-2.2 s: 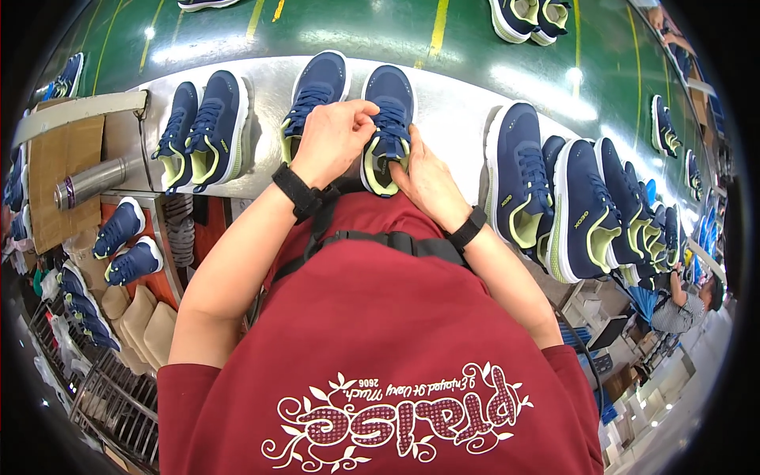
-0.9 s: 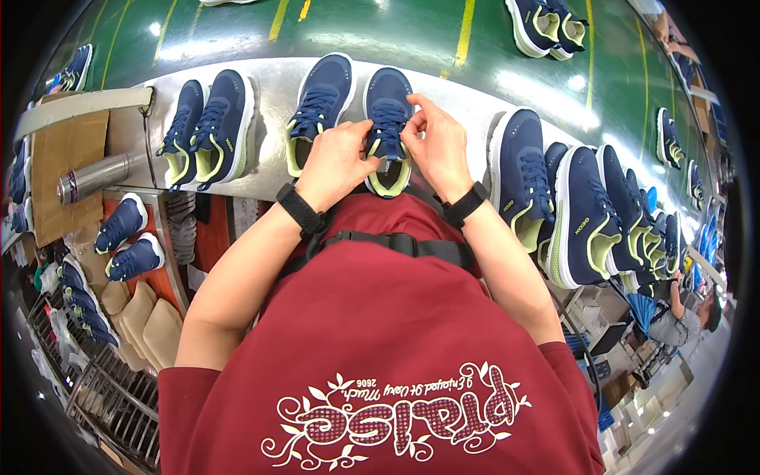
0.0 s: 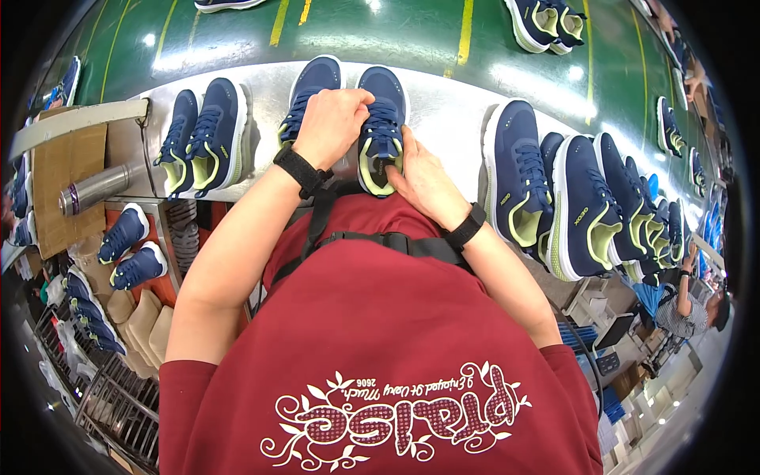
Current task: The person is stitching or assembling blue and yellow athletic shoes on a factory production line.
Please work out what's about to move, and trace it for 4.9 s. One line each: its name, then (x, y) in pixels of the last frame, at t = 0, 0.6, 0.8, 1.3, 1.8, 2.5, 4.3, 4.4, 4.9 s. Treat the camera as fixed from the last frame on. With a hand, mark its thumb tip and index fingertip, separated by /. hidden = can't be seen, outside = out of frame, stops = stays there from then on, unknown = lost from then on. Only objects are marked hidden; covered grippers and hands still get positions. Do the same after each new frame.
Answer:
left hand: (365, 109)/(369, 97) (346, 114)/(350, 95) (359, 126)/(363, 109) (368, 160)/(362, 131) (364, 163)/(364, 134) (366, 161)/(366, 131) (371, 119)/(376, 104) (371, 119)/(375, 104) (363, 118)/(374, 100)
right hand: (393, 169)/(406, 127) (393, 170)/(410, 129) (394, 166)/(411, 123) (409, 132)/(407, 122) (406, 128)/(403, 116) (410, 129)/(409, 119) (398, 163)/(412, 124) stops

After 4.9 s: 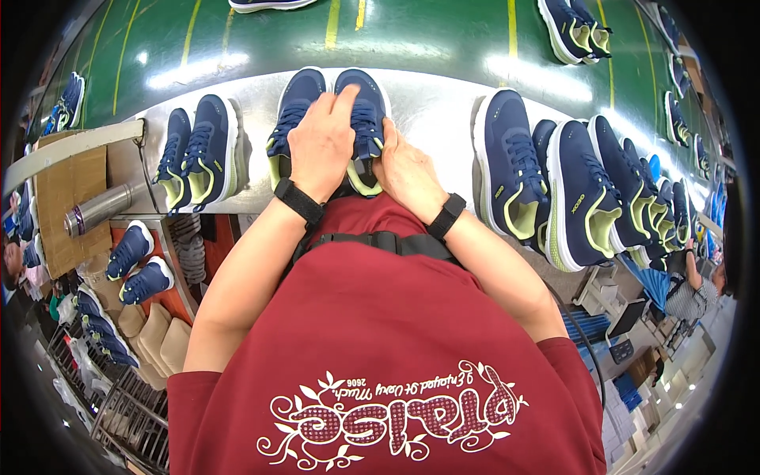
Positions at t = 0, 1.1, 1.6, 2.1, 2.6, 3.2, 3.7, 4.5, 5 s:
navy sneaker with lime lining: (366, 128) (332, 145) (363, 97) (345, 23) outside (329, 31) (356, 91) (453, 118) (430, 121)
navy sneaker with lime lining: (294, 116) (294, 116) (290, 108) (282, 93) (282, 93) (282, 93) (282, 93) (380, 120) (375, 126)
pair of navy sneakers: hidden outside outside outside outside (281, 3) (289, 53) (284, 120) (284, 120)
left hand: (341, 123)/(350, 104) (286, 204)/(283, 174) (300, 177)/(316, 158) (281, 106)/(289, 77) outside (257, 22)/(239, 14) (287, 107)/(263, 99) (375, 195)/(373, 174) (370, 192)/(369, 167)
right hand: (380, 160)/(389, 121) (374, 164)/(374, 116) (397, 129)/(413, 93) (405, 114)/(422, 68) (403, 156)/(429, 112) (371, 162)/(347, 130) (361, 184)/(354, 156) (445, 172)/(442, 158) (393, 142)/(392, 133)

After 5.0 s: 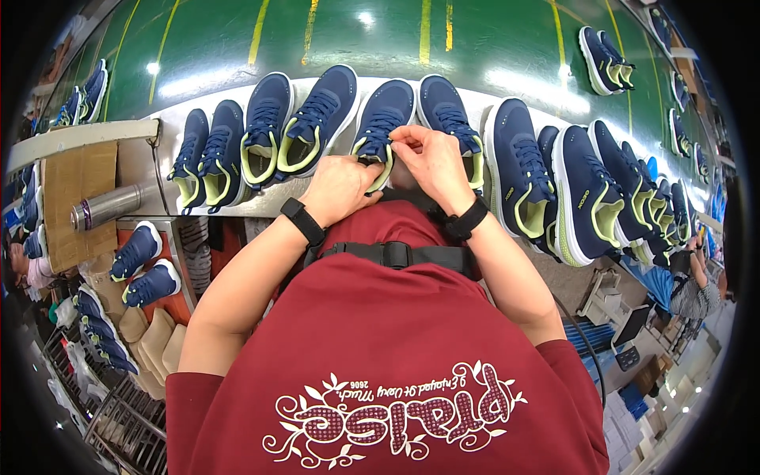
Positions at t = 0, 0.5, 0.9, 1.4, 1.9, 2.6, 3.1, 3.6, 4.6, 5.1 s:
left hand: (377, 195)/(376, 171) (375, 190)/(367, 176) (379, 192)/(377, 171) (362, 139)/(364, 124) (368, 140)/(371, 129) (364, 156)/(367, 129) (375, 161)/(363, 128) (376, 161)/(363, 125) (366, 124)/(367, 111) (382, 125)/(384, 111)
right hand: (399, 146)/(398, 137) (401, 150)/(398, 134) (398, 173)/(409, 140) (396, 163)/(413, 141) (401, 164)/(411, 149) (405, 162)/(413, 146) (406, 131)/(403, 120) (409, 130)/(404, 101) (396, 166)/(411, 144) (406, 165)/(421, 142)

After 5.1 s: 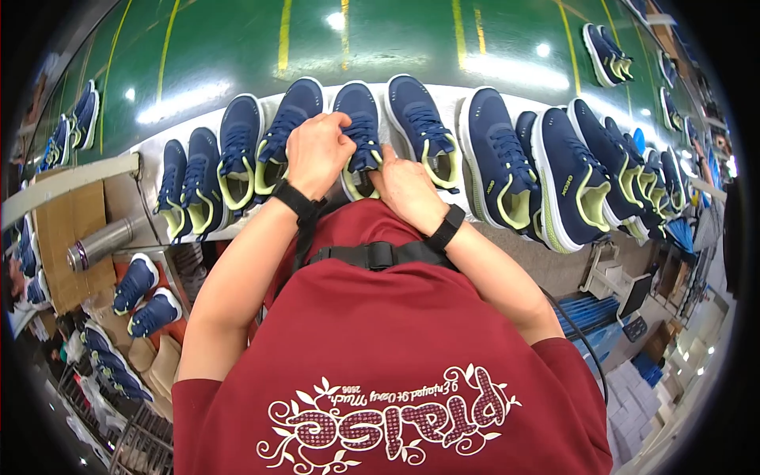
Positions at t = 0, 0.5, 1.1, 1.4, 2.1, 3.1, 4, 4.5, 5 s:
navy sneaker with lime lining: (424, 131) (424, 118) (407, 124) (408, 120) (408, 136) (388, 115) outside stops
pair of navy sneakers: (264, 140) (264, 140) (264, 140) (264, 140) (264, 140) (264, 140) (255, 144) (279, 133) (276, 135)
left hand: (345, 140)/(346, 125) (353, 142)/(342, 132) (391, 125)/(416, 111) (387, 95)/(400, 81) (424, 107)/(427, 105) (374, 151)/(404, 114) (260, 209)/(253, 188) (306, 188)/(292, 168) (293, 188)/(279, 173)
right hand: (375, 175)/(388, 150) (426, 179)/(406, 150) (398, 175)/(385, 152) (396, 173)/(384, 151) (396, 176)/(363, 157) (373, 192)/(357, 181) (343, 161)/(339, 139) (383, 183)/(378, 165) (581, 183)/(590, 164)

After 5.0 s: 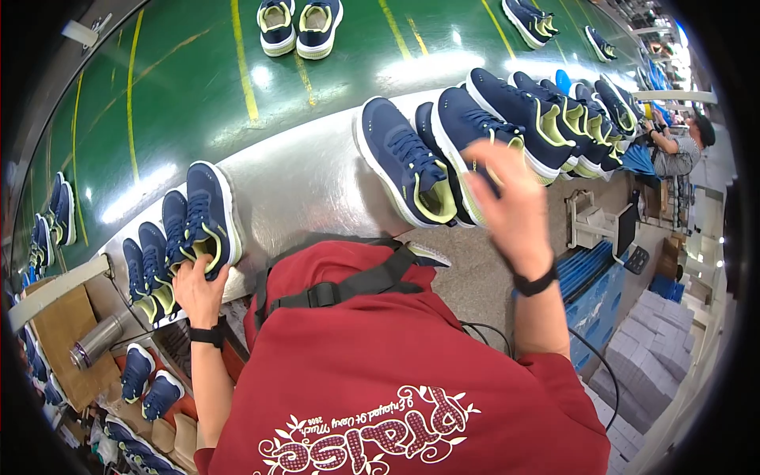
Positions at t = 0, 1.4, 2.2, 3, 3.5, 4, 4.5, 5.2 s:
pair of navy sneakers: (199, 222) (157, 274) stops
navy sneaker with lime lining: (407, 163) (272, 174) (247, 211) stops
navy sneaker with lime lining: (475, 137) (281, 154) (278, 172) stops
left hand: (224, 269)/(208, 260) (257, 246)/(217, 211) (237, 261)/(209, 230) (234, 261)/(202, 226) (202, 254)/(199, 235) (204, 249)/(205, 234) (211, 262)/(193, 233) (228, 262)/(202, 236)
right hand: (472, 179)/(474, 155) (293, 216)/(276, 180) (246, 232)/(243, 222) (243, 252)/(241, 206) (246, 263)/(246, 220) (253, 257)/(255, 218) (256, 252)/(258, 212) (231, 224)/(229, 210)

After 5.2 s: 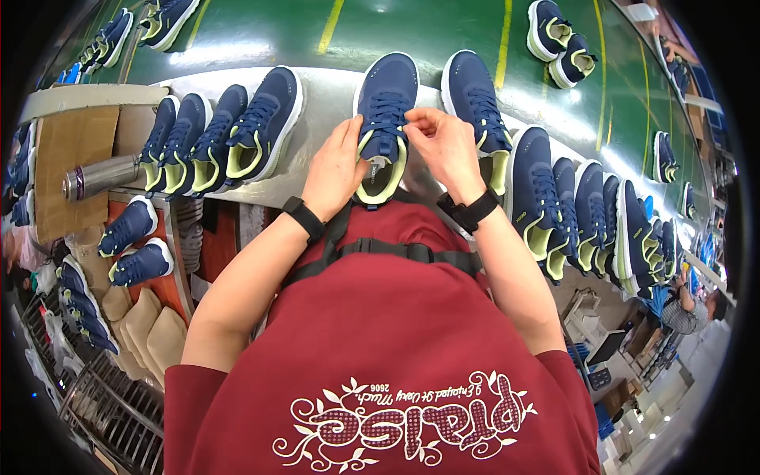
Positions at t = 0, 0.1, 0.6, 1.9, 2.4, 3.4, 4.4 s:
navy sneaker with lime lining: (384, 128) (377, 130) (382, 127) (386, 128) (390, 127) (388, 127) (400, 98)
left hand: (365, 161)/(359, 119) (359, 162)/(356, 120) (348, 132)/(357, 115) (371, 113)/(374, 100) (374, 103)/(377, 80) (374, 167)/(358, 110) (420, 158)/(432, 134)
right hand: (410, 129)/(411, 116) (402, 130)/(403, 109) (396, 171)/(414, 137) (398, 172)/(418, 139) (400, 172)/(420, 137) (471, 152)/(477, 128) (479, 158)/(500, 124)

